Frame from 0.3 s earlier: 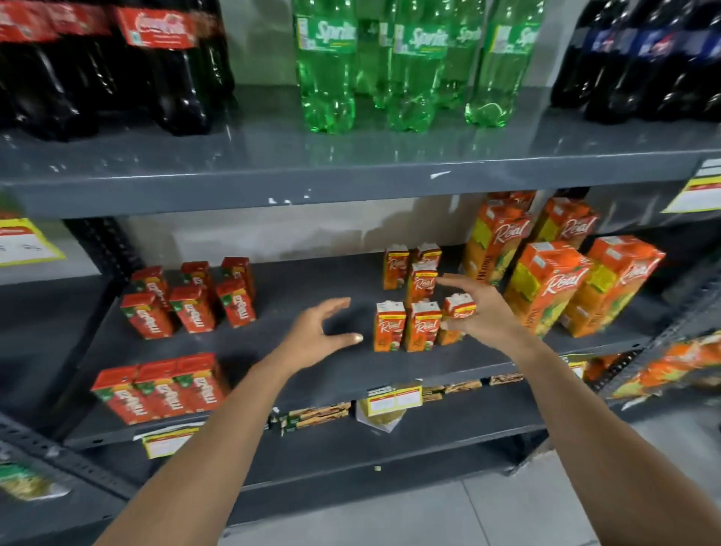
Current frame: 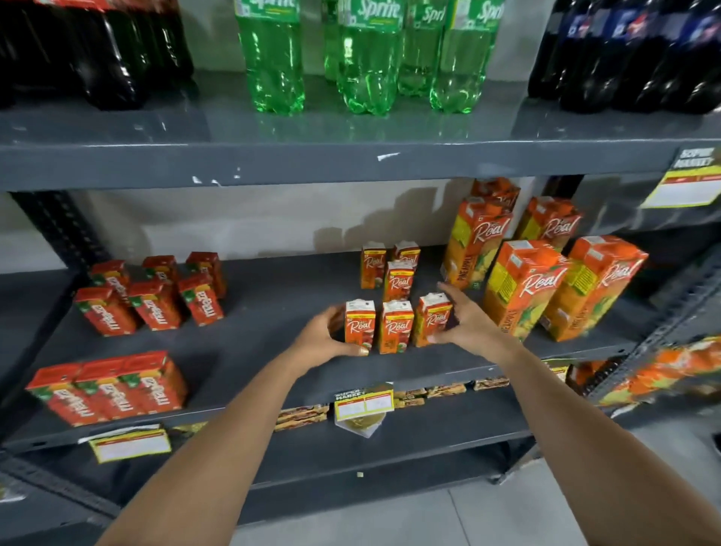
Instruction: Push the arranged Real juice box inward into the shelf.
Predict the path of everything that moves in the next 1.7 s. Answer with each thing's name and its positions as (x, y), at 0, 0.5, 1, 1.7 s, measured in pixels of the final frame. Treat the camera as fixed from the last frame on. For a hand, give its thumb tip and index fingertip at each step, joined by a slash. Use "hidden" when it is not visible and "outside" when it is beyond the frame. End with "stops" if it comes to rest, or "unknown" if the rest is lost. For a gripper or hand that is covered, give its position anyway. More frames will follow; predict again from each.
row of three small Real juice boxes: (395, 325) (396, 327) (401, 342) (405, 349)
left hand: (369, 356)/(350, 309) (388, 349)/(375, 324) (395, 366)/(381, 342) (397, 374)/(377, 347)
right hand: (427, 344)/(436, 291) (405, 342)/(412, 314) (413, 358)/(413, 333) (416, 368)/(416, 334)

